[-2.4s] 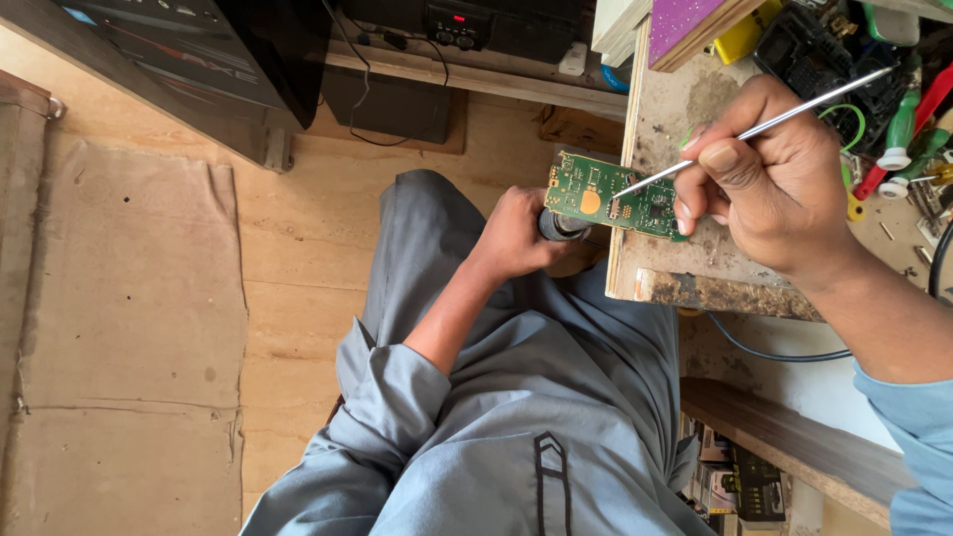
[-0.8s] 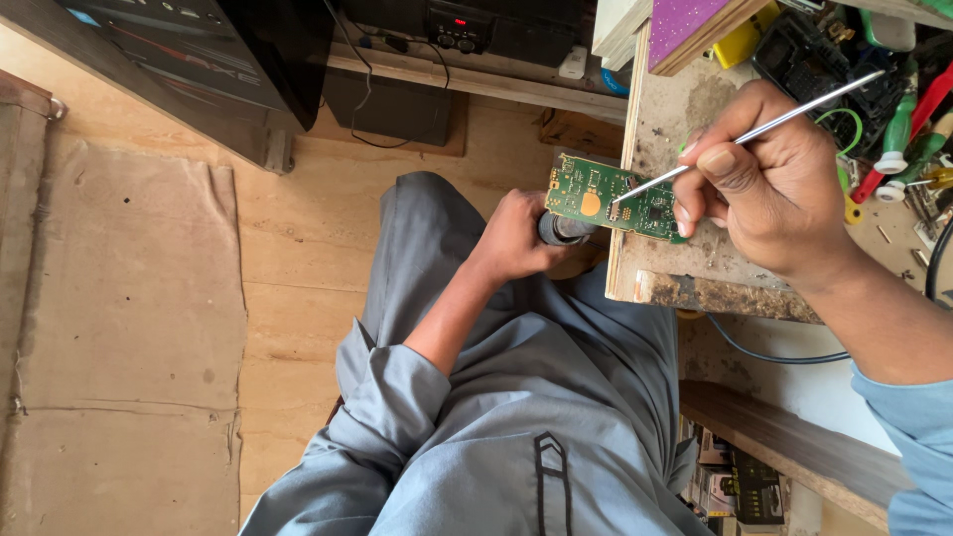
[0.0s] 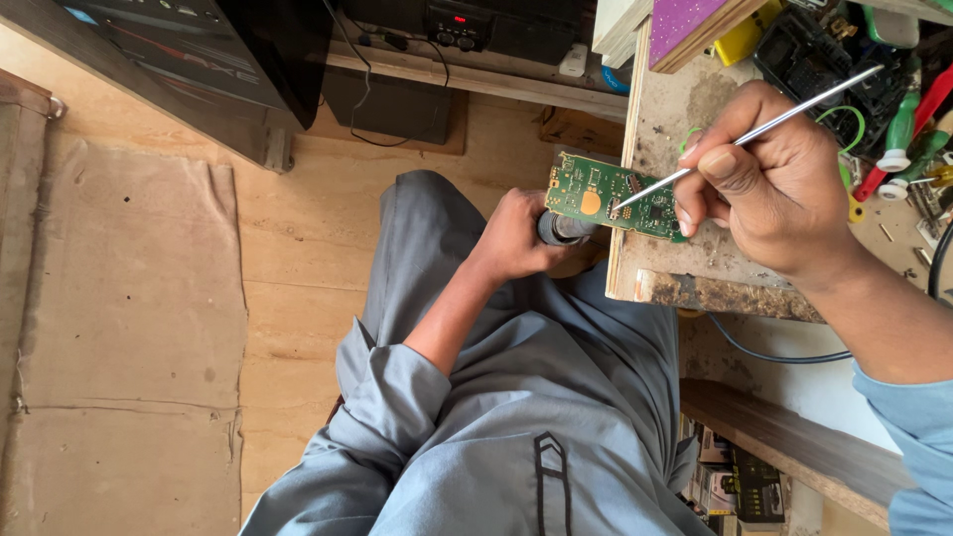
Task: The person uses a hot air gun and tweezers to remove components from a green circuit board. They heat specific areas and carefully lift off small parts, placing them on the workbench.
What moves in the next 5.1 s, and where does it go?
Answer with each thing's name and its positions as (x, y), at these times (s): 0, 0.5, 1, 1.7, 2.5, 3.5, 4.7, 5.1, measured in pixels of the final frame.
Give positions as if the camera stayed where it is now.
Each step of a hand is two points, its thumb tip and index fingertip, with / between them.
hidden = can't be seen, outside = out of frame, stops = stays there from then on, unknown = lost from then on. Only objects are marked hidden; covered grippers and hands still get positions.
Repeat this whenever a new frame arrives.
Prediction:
grey hot air gun: (558, 228) (559, 229) (560, 229) (560, 229) (559, 229) (559, 229) (513, 197) (461, 196)
metal tweezers: (748, 137) (748, 135) (742, 140) (746, 136) (756, 130) (751, 134) (771, 125) (764, 126)
left hand: (572, 243)/(579, 215) (571, 247)/(581, 215) (571, 248)/(580, 215) (568, 246)/(580, 218) (572, 246)/(583, 216) (572, 248)/(580, 219) (546, 214)/(537, 205) (541, 207)/(511, 206)
right hand: (715, 160)/(708, 169) (715, 160)/(708, 169) (709, 164)/(700, 167) (711, 157)/(705, 169) (719, 150)/(716, 164) (716, 152)/(707, 166) (750, 136)/(731, 154) (741, 140)/(724, 153)

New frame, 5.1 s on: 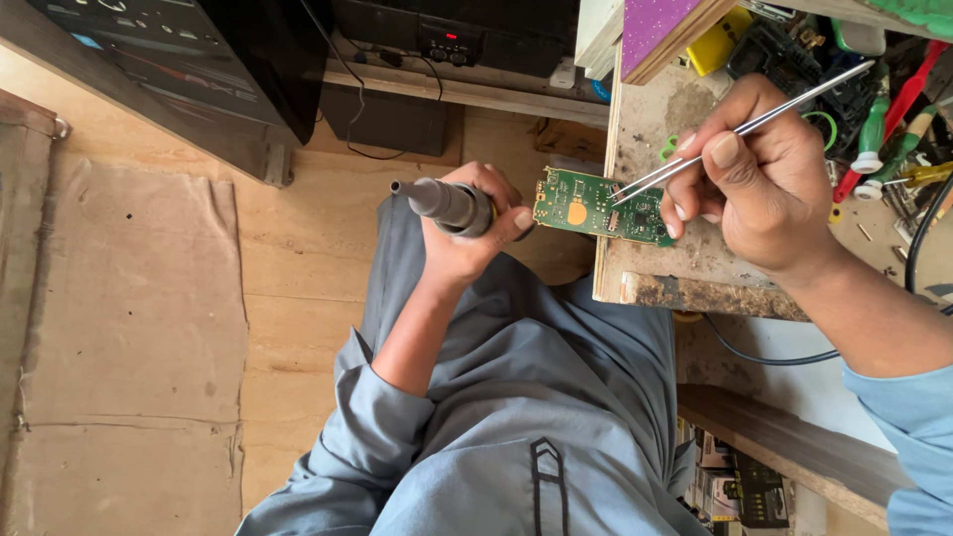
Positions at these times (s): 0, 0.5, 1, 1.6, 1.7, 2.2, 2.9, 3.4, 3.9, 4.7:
metal tweezers: (742, 131) (795, 137) (759, 267) (730, 257) (726, 257) (724, 255) (722, 261) (730, 258) (842, 229) (853, 204)
small multi-pin connector: (616, 191) (616, 191) (616, 191) (616, 191) (616, 191) (621, 193) (624, 191) (624, 188) (725, 163) (727, 145)
right hand: (719, 145)/(705, 157) (772, 145)/(755, 143) (717, 239)/(736, 237) (685, 226)/(708, 227) (681, 225)/(704, 227) (685, 225)/(699, 233) (681, 231)/(697, 232) (696, 227)/(709, 232) (803, 202)/(817, 212) (814, 173)/(829, 183)

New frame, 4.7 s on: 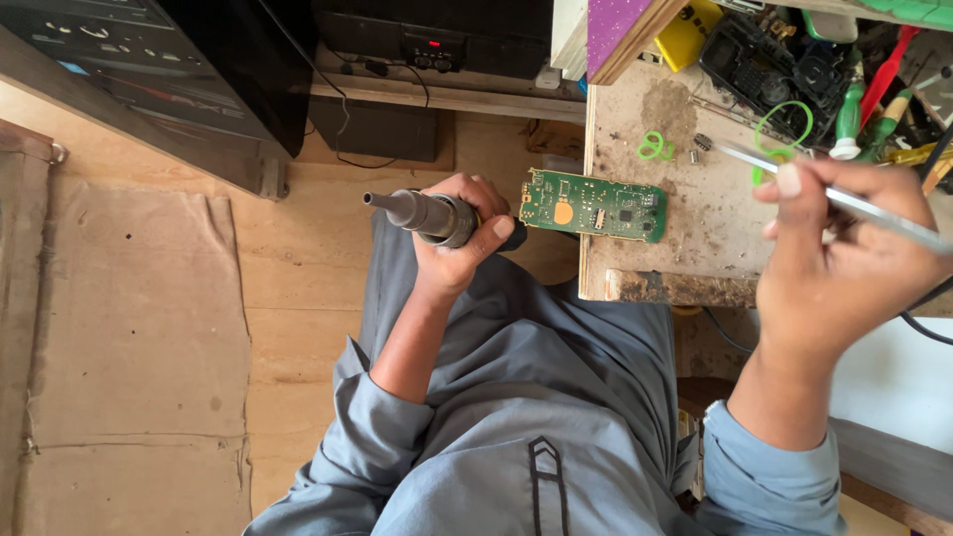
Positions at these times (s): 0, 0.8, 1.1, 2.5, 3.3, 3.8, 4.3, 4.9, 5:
metal tweezers: (831, 195) (689, 296) (689, 295) (704, 279) (695, 287) (704, 285) (703, 295) (700, 274) (697, 271)
right hand: (790, 166)/(807, 175) (651, 256)/(673, 259) (651, 257)/(672, 260) (672, 253)/(682, 256) (663, 256)/(685, 260) (673, 256)/(684, 258) (666, 259)/(686, 264) (660, 242)/(679, 240) (659, 243)/(676, 241)

